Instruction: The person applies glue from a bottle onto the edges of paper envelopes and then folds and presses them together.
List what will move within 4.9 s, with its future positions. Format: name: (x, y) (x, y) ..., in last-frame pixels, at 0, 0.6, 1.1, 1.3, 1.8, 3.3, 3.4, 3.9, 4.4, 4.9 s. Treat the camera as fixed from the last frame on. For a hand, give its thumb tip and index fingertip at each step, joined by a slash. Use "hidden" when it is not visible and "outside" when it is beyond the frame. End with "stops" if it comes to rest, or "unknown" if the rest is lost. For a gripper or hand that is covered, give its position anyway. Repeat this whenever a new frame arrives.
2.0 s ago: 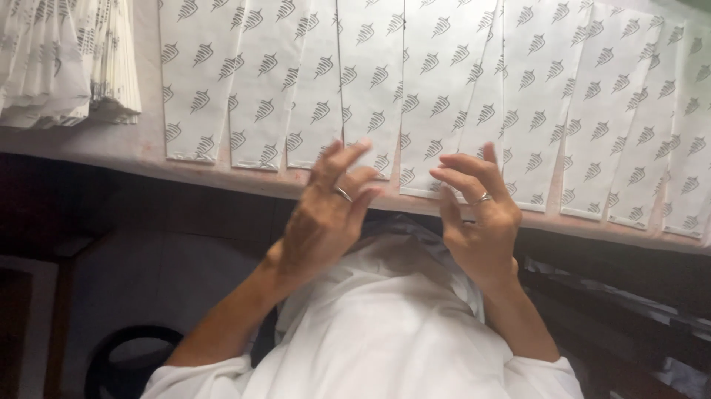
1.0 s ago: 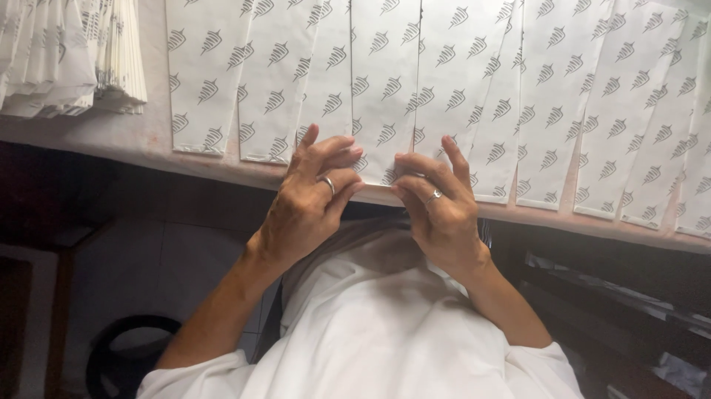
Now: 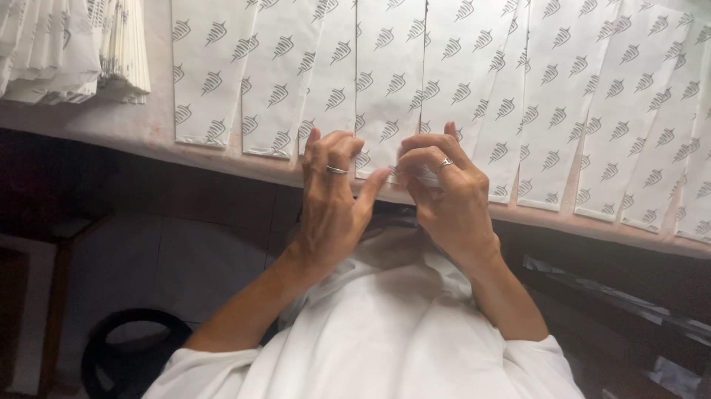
patterned white paper envelope: (390, 89) (389, 74) stops
left hand: (384, 171)/(362, 145) (358, 166)/(362, 154) (313, 176)/(313, 149) (307, 176)/(308, 160) (301, 173)/(304, 171) (301, 154)/(282, 140) (297, 154)/(285, 141) (251, 163)/(242, 136) (241, 165)/(239, 164) (252, 149)/(236, 157)
right hand: (398, 174)/(399, 165) (401, 173)/(401, 168) (333, 179)/(323, 156) (338, 185)/(330, 171) (342, 178)/(336, 176) (325, 162)/(329, 151) (331, 165)/(330, 151) (272, 170)/(263, 150) (279, 173)/(276, 172) (271, 157)/(278, 160)

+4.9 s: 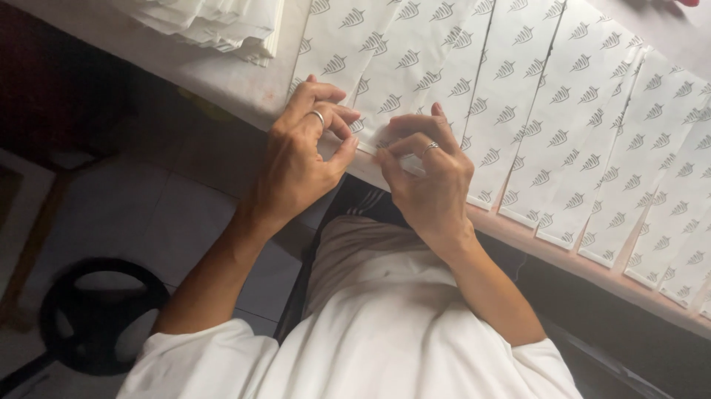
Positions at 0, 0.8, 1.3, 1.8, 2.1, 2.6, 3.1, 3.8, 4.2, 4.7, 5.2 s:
patterned white paper envelope: (402, 71) (404, 61) (407, 56) stops
patterned white paper envelope: (338, 53) (338, 53) (338, 53) (339, 49) (340, 51) (339, 55) (357, 33) (417, 31) stops
left hand: (360, 137)/(346, 141) (365, 131)/(352, 123) (320, 119)/(331, 113) (292, 116)/(294, 91) (294, 118)/(291, 113) (297, 103)/(280, 104) (292, 91)/(283, 85) (311, 102)/(284, 67) (296, 101)/(296, 77) (403, 184)/(395, 171) (480, 219)/(501, 224)
right hand: (379, 150)/(387, 155) (388, 151)/(385, 133) (390, 144)/(380, 123) (320, 127)/(324, 119) (325, 130)/(332, 133) (325, 114)/(337, 128) (338, 119)/(329, 104) (321, 118)/(328, 101) (362, 148)/(353, 116) (537, 241)/(565, 233) (510, 225)/(510, 221)

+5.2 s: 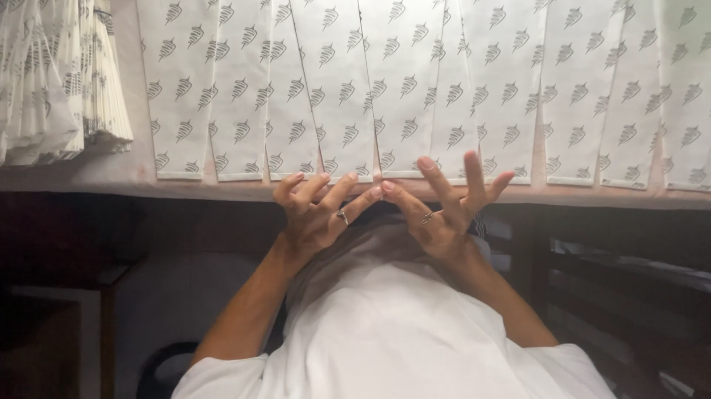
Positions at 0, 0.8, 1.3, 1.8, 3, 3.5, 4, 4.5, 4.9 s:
stack of patterned paper envelopes: (417, 86) (417, 86) (417, 86) (417, 86) (419, 69) (417, 72) (425, 73) (441, 73) (423, 69)
left hand: (367, 192)/(376, 190) (332, 179)/(325, 191) (309, 185)/(311, 186) (309, 195)/(287, 203) (358, 37)/outside (399, 55)/(328, 18) (410, 58)/(338, 20) (424, 55)/(351, 23) (426, 59)/(364, 26)
right hand: (387, 187)/(376, 184) (468, 181)/(470, 203) (506, 191)/(513, 187) (655, 203)/(624, 208) (541, 89)/(618, 71) (454, 113)/(535, 46) (502, 81)/(554, 53) (475, 66)/(530, 31) (441, 81)/(478, 27)

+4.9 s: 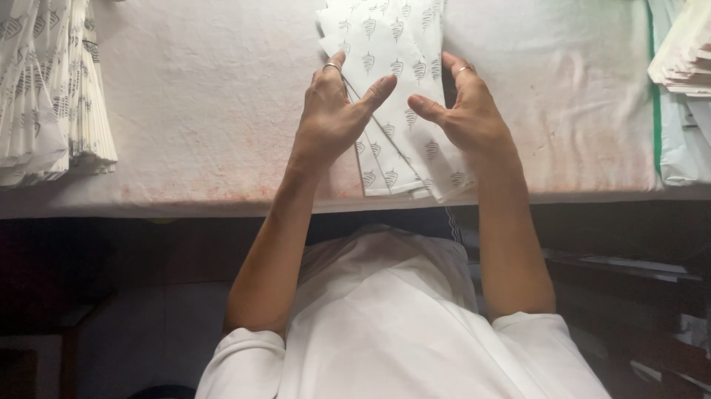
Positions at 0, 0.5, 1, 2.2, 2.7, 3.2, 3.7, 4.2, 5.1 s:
stack of patterned paper envelopes: (394, 91) (393, 82) (361, 76) (403, 99) (414, 115) (411, 117) (406, 121) (406, 113) (401, 119)
left hand: (397, 80)/(341, 55) (370, 61)/(342, 59) (313, 49)/(342, 36) (332, 111)/(285, 77) (364, 122)/(319, 60) (360, 129)/(316, 70) (360, 126)/(319, 77) (363, 111)/(325, 63) (363, 112)/(324, 64)
right hand: (411, 99)/(438, 54) (418, 96)/outside (403, 76)/(405, 66) (526, 103)/(540, 100) (552, 99)/(545, 97) (532, 79)/(564, 70) (583, 81)/(535, 73) (565, 91)/(544, 82) (524, 96)/(520, 81)

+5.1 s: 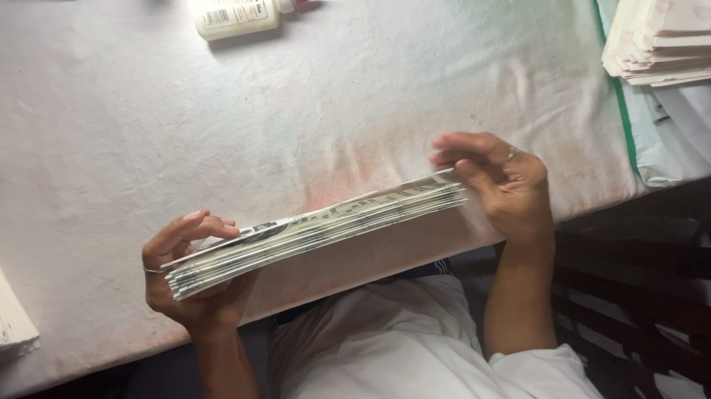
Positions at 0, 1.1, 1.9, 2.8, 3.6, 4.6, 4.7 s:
stack of patterned paper envelopes: (317, 233) (318, 232) (315, 230) (313, 230) (315, 232) outside outside
left hand: (266, 250)/(197, 220) (267, 244)/(202, 218) (268, 244)/(203, 218) (267, 244)/(202, 218) (255, 243)/(215, 225) outside outside
right hand: (454, 161)/(442, 149) (460, 198)/(466, 191) (464, 188)/(471, 187) (446, 212)/(478, 141) (430, 210)/(436, 204) outside outside

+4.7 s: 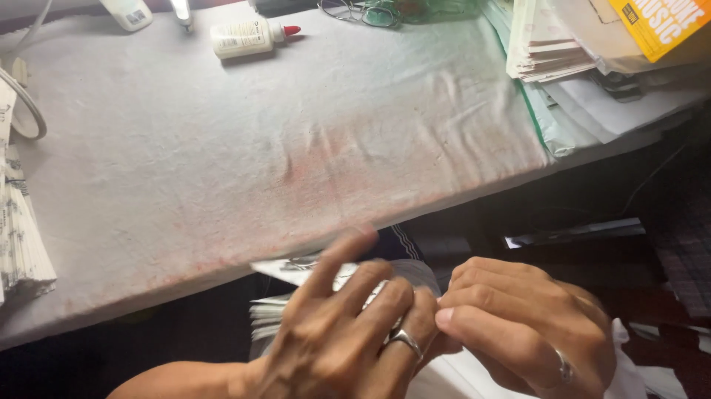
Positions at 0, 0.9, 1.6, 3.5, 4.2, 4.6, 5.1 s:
stack of patterned paper envelopes: (300, 286) (353, 308) (334, 278) hidden hidden hidden hidden
bunch of patterned paper envelopes: hidden hidden hidden outside outside (171, 185) (171, 185)
patterned white paper envelope: hidden hidden hidden hidden hidden (293, 136) (336, 134)
left hand: (451, 316)/(419, 309) (352, 275)/(339, 282) (336, 298)/(321, 248) outside (47, 235)/(19, 179) (350, 205)/(288, 168) (339, 212)/(347, 194)
right hand: (437, 328)/(446, 314) (371, 292)/(360, 254) (371, 271)/(351, 250) (337, 168)/(323, 147) (341, 166)/(327, 146) (336, 188)/(321, 166) (375, 179)/(361, 156)

